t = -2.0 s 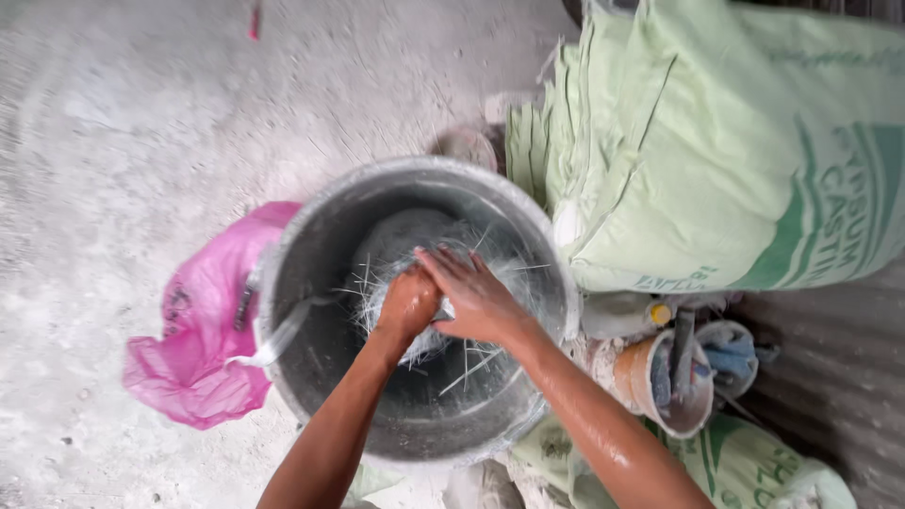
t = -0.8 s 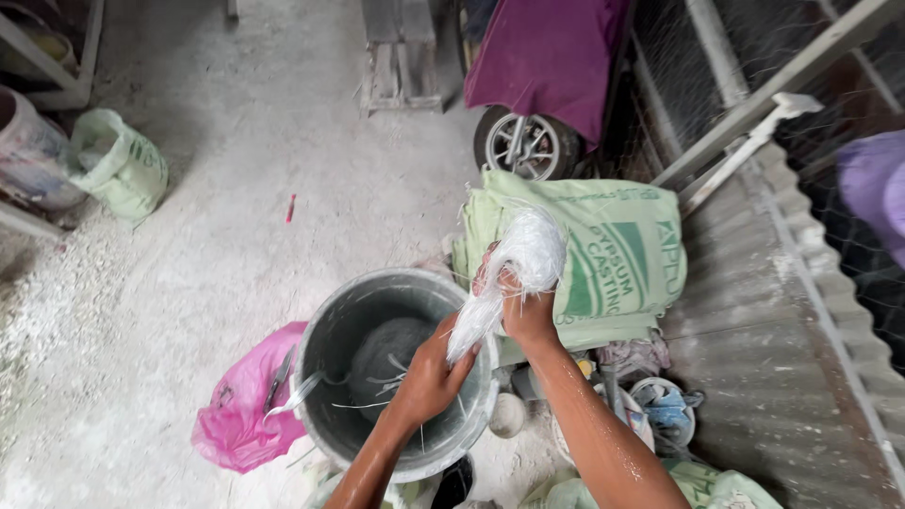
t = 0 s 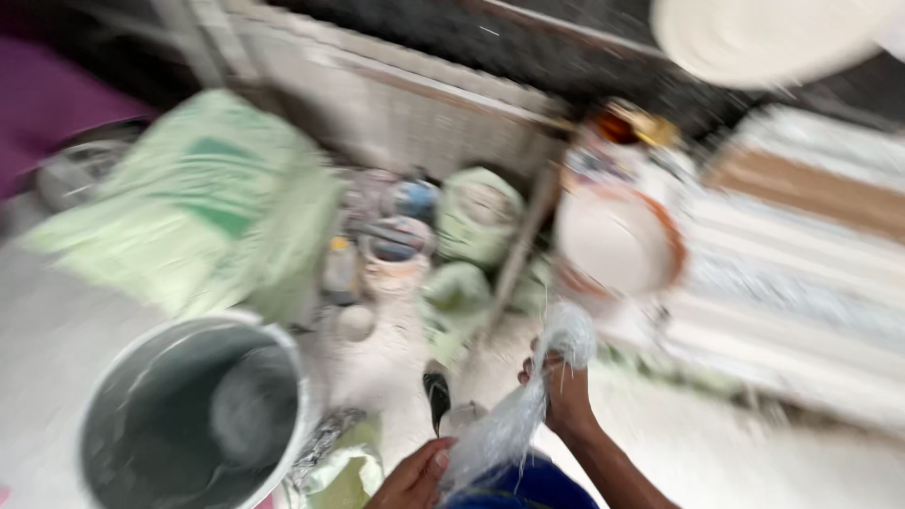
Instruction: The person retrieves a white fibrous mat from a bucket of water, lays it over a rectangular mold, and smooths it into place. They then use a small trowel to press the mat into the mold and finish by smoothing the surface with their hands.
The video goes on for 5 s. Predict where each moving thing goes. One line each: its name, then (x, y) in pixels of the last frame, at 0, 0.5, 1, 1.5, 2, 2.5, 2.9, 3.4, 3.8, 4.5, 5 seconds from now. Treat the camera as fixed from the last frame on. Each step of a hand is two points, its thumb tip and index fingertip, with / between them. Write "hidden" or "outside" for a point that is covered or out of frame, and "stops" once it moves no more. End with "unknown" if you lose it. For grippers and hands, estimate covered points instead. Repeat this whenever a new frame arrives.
bundle of white fiberglass strands: (549, 365) (747, 350) outside (770, 278) outside outside (798, 302) outside (795, 289) (850, 288) outside
left hand: (442, 451)/(454, 451) (556, 354)/(556, 361) (569, 252)/(574, 247) (654, 259)/(660, 248) (577, 264)/(575, 251) (608, 273)/(604, 276) (634, 276)/(632, 266) (565, 285)/(564, 284) (643, 279)/(641, 268) (708, 315)/(702, 305) (723, 312)/(711, 294)
right hand: (544, 341)/(543, 336) (767, 332)/(771, 324) outside (789, 269)/(804, 263) outside outside (818, 289)/(830, 284) outside (813, 279)/(820, 269) (857, 282)/(865, 263) outside

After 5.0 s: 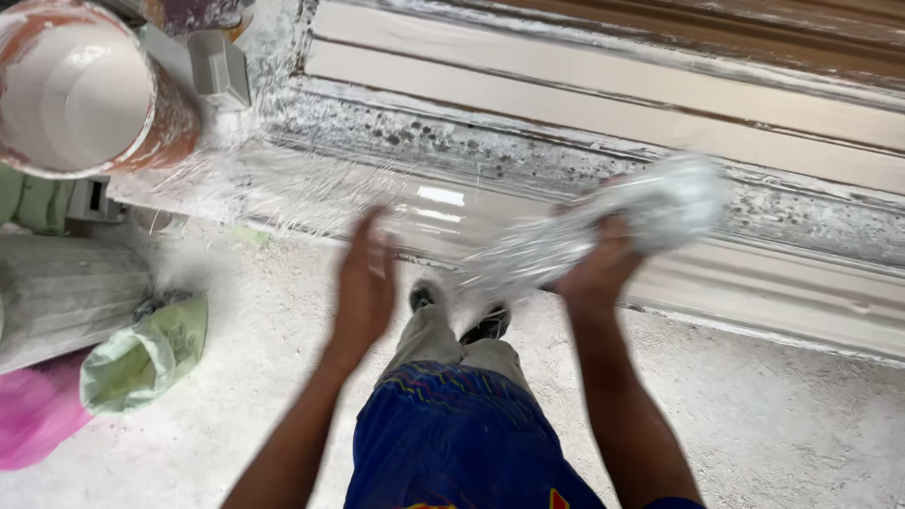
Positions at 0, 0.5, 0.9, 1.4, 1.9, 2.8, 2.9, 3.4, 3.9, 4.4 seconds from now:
bundle of white fiberglass strands: (622, 212) (754, 219) (860, 225) (873, 251) (842, 275) (775, 260) (819, 254) (821, 274) (821, 286) (884, 298)
left hand: (382, 248)/(373, 224) (410, 243)/(392, 221) (437, 249)/(432, 235) (467, 261)/(467, 265) (507, 273)/(509, 270) (639, 323)/(632, 299) (650, 318)/(652, 310) (697, 328)/(705, 321) (708, 329)/(705, 315) (722, 330)/(706, 303)
right hand: (645, 214)/(649, 184) (767, 219)/(745, 184) (900, 244)/(887, 203) (855, 294)/(833, 242) (852, 284)/(845, 263) (791, 258)/(774, 239) (845, 253)/(815, 228) (890, 287)/(852, 253) outside outside

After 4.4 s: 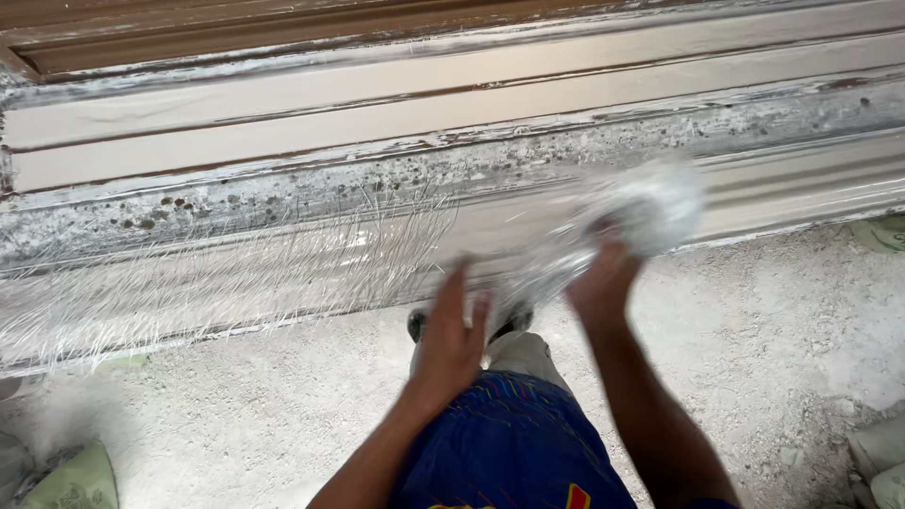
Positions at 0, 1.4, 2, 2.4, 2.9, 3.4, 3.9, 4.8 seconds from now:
bundle of white fiberglass strands: (615, 219) (882, 114) outside (833, 183) (840, 188) (794, 205) (882, 210) outside
left hand: (471, 301)/(456, 279) (553, 288)/(544, 279) (566, 273)/(550, 270) (644, 282)/(640, 280) (717, 278)/(710, 279) (750, 280)/(728, 271) (769, 273)/(744, 259) (741, 264)/(729, 262)
right hand: (657, 229)/(645, 210) (857, 134)/(841, 113) outside/(889, 141) (889, 190)/(839, 168) (857, 167)/(824, 162) (809, 194)/(803, 212) (892, 199)/(875, 201) outside

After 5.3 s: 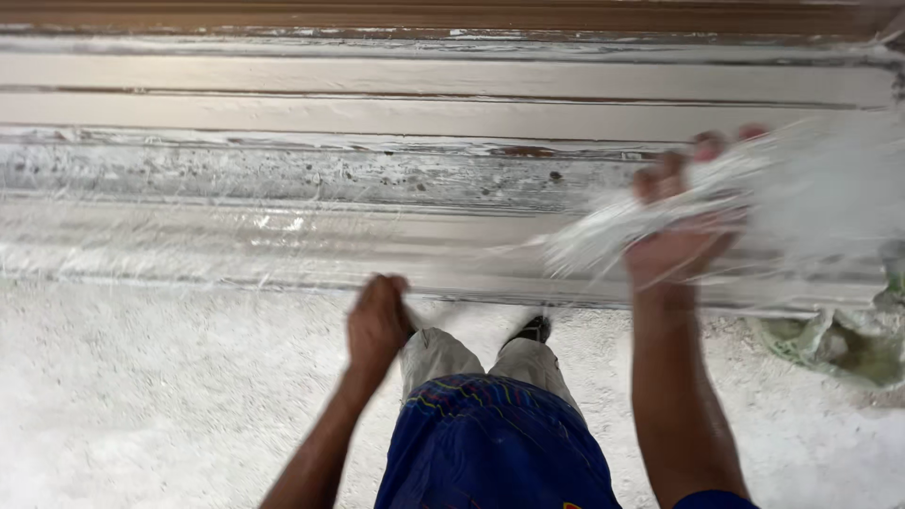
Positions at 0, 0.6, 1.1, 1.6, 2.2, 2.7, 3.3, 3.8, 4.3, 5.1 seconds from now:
bundle of white fiberglass strands: (721, 191) (729, 181) (731, 236) (716, 261) (771, 233) (796, 226) (883, 251) outside outside outside
left hand: (393, 289)/(401, 284) (402, 289)/(408, 283) (490, 311)/(497, 312) (540, 319)/(542, 314) (609, 309)/(603, 302) (628, 299)/(613, 276) (708, 306)/(693, 292) (702, 287)/(676, 271) (613, 277)/(584, 273) (749, 282)/(718, 268)
right hand: (731, 191)/(717, 151) (742, 170)/(728, 135) (750, 229)/(734, 193) (716, 249)/(696, 218) (784, 222)/(757, 188) (825, 218)/(783, 187) outside/(874, 206) outside outside outside

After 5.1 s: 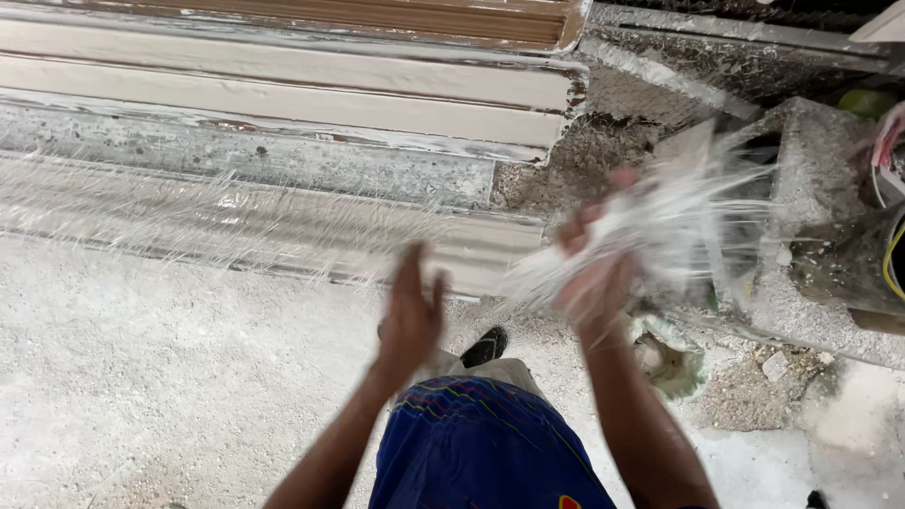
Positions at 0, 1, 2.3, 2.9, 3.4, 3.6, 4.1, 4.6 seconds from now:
bundle of white fiberglass strands: (636, 226) (796, 270) (777, 280) (868, 296) (751, 308) (673, 286) (843, 319) (838, 317)
left hand: (440, 276)/(420, 259) (495, 272)/(491, 280) (525, 249)/(515, 222) (500, 266)/(490, 264) (515, 279)/(514, 243) (557, 294)/(561, 289) (488, 266)/(479, 266) (498, 259)/(496, 253)
right hand: (637, 220)/(617, 207) (813, 259)/(803, 232) (770, 261)/(752, 241) (882, 277)/(873, 255) (750, 287)/(733, 267) (674, 275)/(667, 257) (873, 286)/(882, 270) (878, 284)/(875, 265)

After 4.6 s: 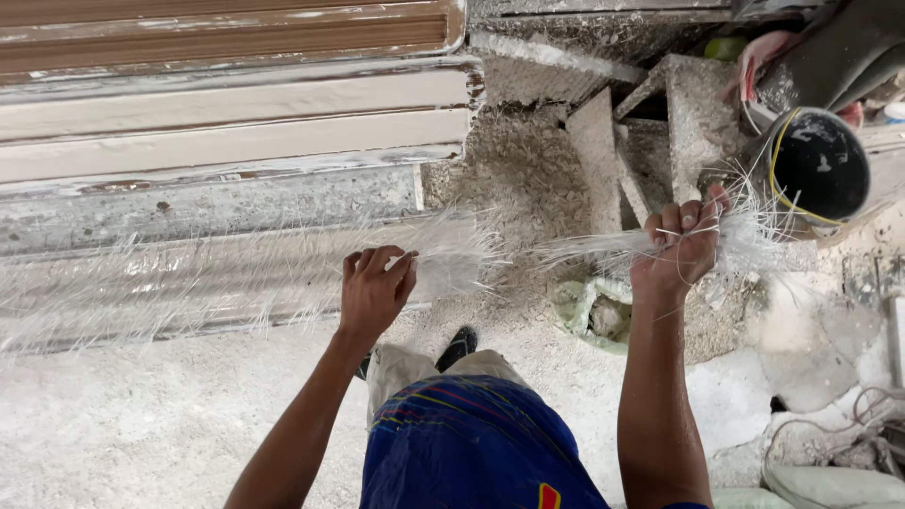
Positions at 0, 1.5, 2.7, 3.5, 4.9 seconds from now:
bundle of white fiberglass strands: (700, 238) (203, 209) outside outside outside
left hand: (411, 264)/(408, 259) (85, 331)/(101, 326) outside outside outside
right hand: (720, 202)/(714, 186) (171, 154)/(170, 157) outside outside outside

